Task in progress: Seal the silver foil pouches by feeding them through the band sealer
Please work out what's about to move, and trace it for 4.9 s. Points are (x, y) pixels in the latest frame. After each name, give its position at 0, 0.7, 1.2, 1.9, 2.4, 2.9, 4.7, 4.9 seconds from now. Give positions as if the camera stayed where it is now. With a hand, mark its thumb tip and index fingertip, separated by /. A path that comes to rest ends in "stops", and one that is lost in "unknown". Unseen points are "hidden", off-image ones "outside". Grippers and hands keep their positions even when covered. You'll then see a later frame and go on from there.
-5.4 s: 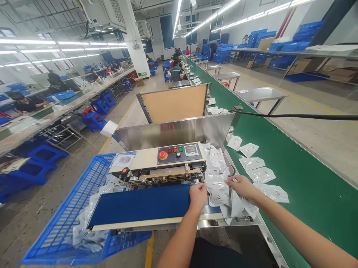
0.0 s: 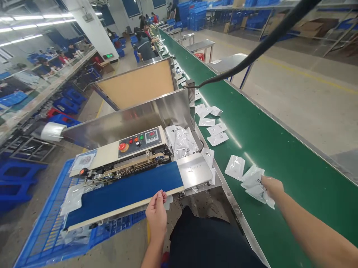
silver foil pouch: hidden (183, 168) (169, 165) (132, 183) (132, 183) (132, 183) hidden hidden
silver foil pouch: hidden (193, 187) (180, 170) (167, 173) (174, 168) (144, 177) hidden hidden
silver foil pouch: hidden (179, 192) (164, 176) (146, 183) (167, 171) (134, 175) (62, 195) (62, 195)
silver foil pouch: hidden hidden (201, 175) (192, 187) (200, 174) (181, 182) (180, 169) (171, 168)
left hand: (161, 192)/(162, 191) (178, 168)/(185, 176) (166, 162)/(168, 171) (163, 171)/(172, 175) (168, 164)/(171, 172) (163, 180)/(162, 173) (172, 164)/(175, 173) (165, 163)/(170, 170)

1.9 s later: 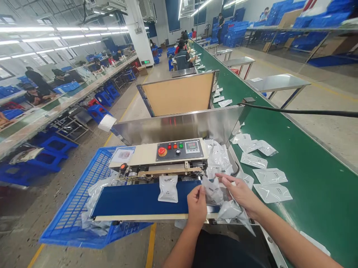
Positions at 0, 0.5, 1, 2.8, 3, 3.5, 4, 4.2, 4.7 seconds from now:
silver foil pouch: (213, 191) (213, 185) (181, 186) hidden hidden hidden hidden hidden hidden
silver foil pouch: (229, 210) (233, 195) (203, 191) (141, 195) (141, 195) (141, 195) hidden hidden hidden
silver foil pouch: (244, 219) (245, 202) (228, 206) (219, 188) (208, 183) (177, 184) hidden hidden hidden
silver foil pouch: hidden hidden hidden (330, 263) (330, 263) outside outside outside outside
left hand: (206, 187)/(211, 193) (203, 178)/(205, 187) (205, 197)/(201, 187) (212, 180)/(212, 190) (203, 176)/(205, 185) (170, 189)/(166, 186) (251, 201)/(245, 198) (277, 217)/(265, 209) (242, 218)/(234, 212)
right hand: (217, 178)/(214, 181) (220, 178)/(223, 182) (213, 174)/(216, 181) (223, 180)/(226, 188) (212, 175)/(216, 182) (282, 227)/(277, 232) outside outside outside

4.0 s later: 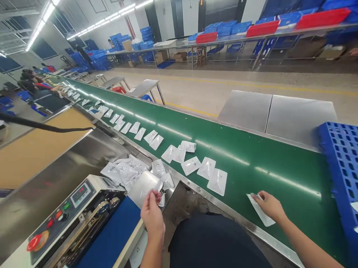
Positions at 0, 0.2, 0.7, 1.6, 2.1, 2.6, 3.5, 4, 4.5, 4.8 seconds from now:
silver foil pouch: (261, 209) (246, 200) (241, 195) (137, 223) (137, 202) (142, 200) (140, 208) (109, 241) (123, 221) (120, 220)
silver foil pouch: (218, 181) (218, 181) (230, 187) (140, 223) (138, 205) (141, 203) (126, 213) (97, 256) stops
silver foil pouch: (206, 167) (206, 167) (206, 167) (136, 206) (134, 211) (112, 244) outside outside hidden hidden
left hand: (152, 192)/(153, 191) (165, 186)/(165, 185) (156, 209)/(157, 208) (125, 216)/(138, 210) (124, 212)/(133, 216) (96, 256)/(107, 251) (120, 211)/(133, 218) (120, 235)/(120, 229) (121, 216)/(134, 219) (116, 214)/(128, 217)
right hand: (252, 193)/(258, 197) (241, 180)/(242, 183) (228, 172)/(229, 173) (131, 205)/(139, 196) (127, 199)/(138, 193) (132, 191)/(142, 187) (127, 202)/(138, 196) (116, 211)/(127, 202) (128, 204)/(139, 203) (122, 207)/(131, 205)

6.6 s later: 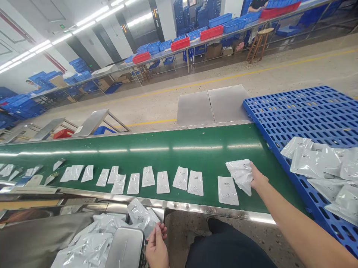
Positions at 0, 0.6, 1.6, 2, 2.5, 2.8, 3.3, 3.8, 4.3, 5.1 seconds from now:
bunch of silver foil pouches: (252, 194) (247, 197) (225, 193) (192, 203) (128, 215) (104, 244) (118, 226) (114, 230) (110, 233) (113, 229)
silver foil pouch: (195, 183) (195, 183) (204, 184) (156, 212) outside outside outside outside outside outside
left hand: (159, 223)/(160, 224) (172, 215)/(172, 216) (204, 181)/(204, 183) (157, 207)/(159, 207) outside outside outside outside outside outside

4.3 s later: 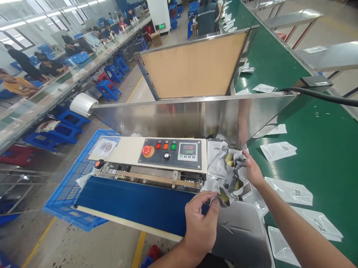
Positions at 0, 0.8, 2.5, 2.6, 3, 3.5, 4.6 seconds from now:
silver foil pouch: (218, 194) (218, 176) (221, 184) (221, 184) (221, 184) (221, 184) hidden
left hand: (216, 198)/(218, 196) (227, 173)/(220, 174) (189, 206)/(194, 203) (185, 202)/(190, 199) (185, 201)/(190, 198) (181, 201)/(187, 198) outside
right hand: (245, 159)/(239, 150) (253, 161)/(247, 154) (243, 158)/(242, 151) (252, 158)/(246, 151) (260, 155)/(250, 153) (249, 163)/(249, 157) unknown

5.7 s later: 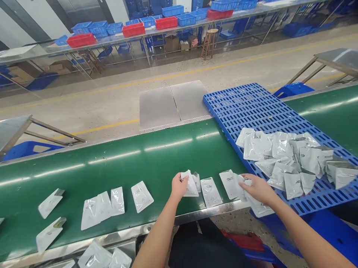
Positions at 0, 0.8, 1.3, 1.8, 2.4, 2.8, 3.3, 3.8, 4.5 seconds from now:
bunch of silver foil pouches: (252, 194) (225, 194) (203, 207) (167, 198) (289, 195) (321, 171) stops
small stack of silver foil pouches: (190, 184) (198, 197) (132, 226) (142, 207) (217, 178) (261, 166) (267, 160) (313, 188) (304, 193)
left hand: (190, 177)/(189, 177) (196, 186)/(192, 192) (137, 211)/(136, 215) (146, 196)/(144, 202) (217, 170)/(209, 166) (260, 158)/(245, 158) (267, 153)/(250, 154) (313, 184)/(296, 182) (294, 189)/(284, 186)
right hand: (239, 180)/(239, 177) (218, 184)/(218, 183) (192, 198)/(193, 195) (163, 192)/(164, 186) (294, 185)/(287, 182) (329, 165)/(323, 160) (335, 178)/outside (318, 170)/(357, 171) (322, 191)/(345, 199)

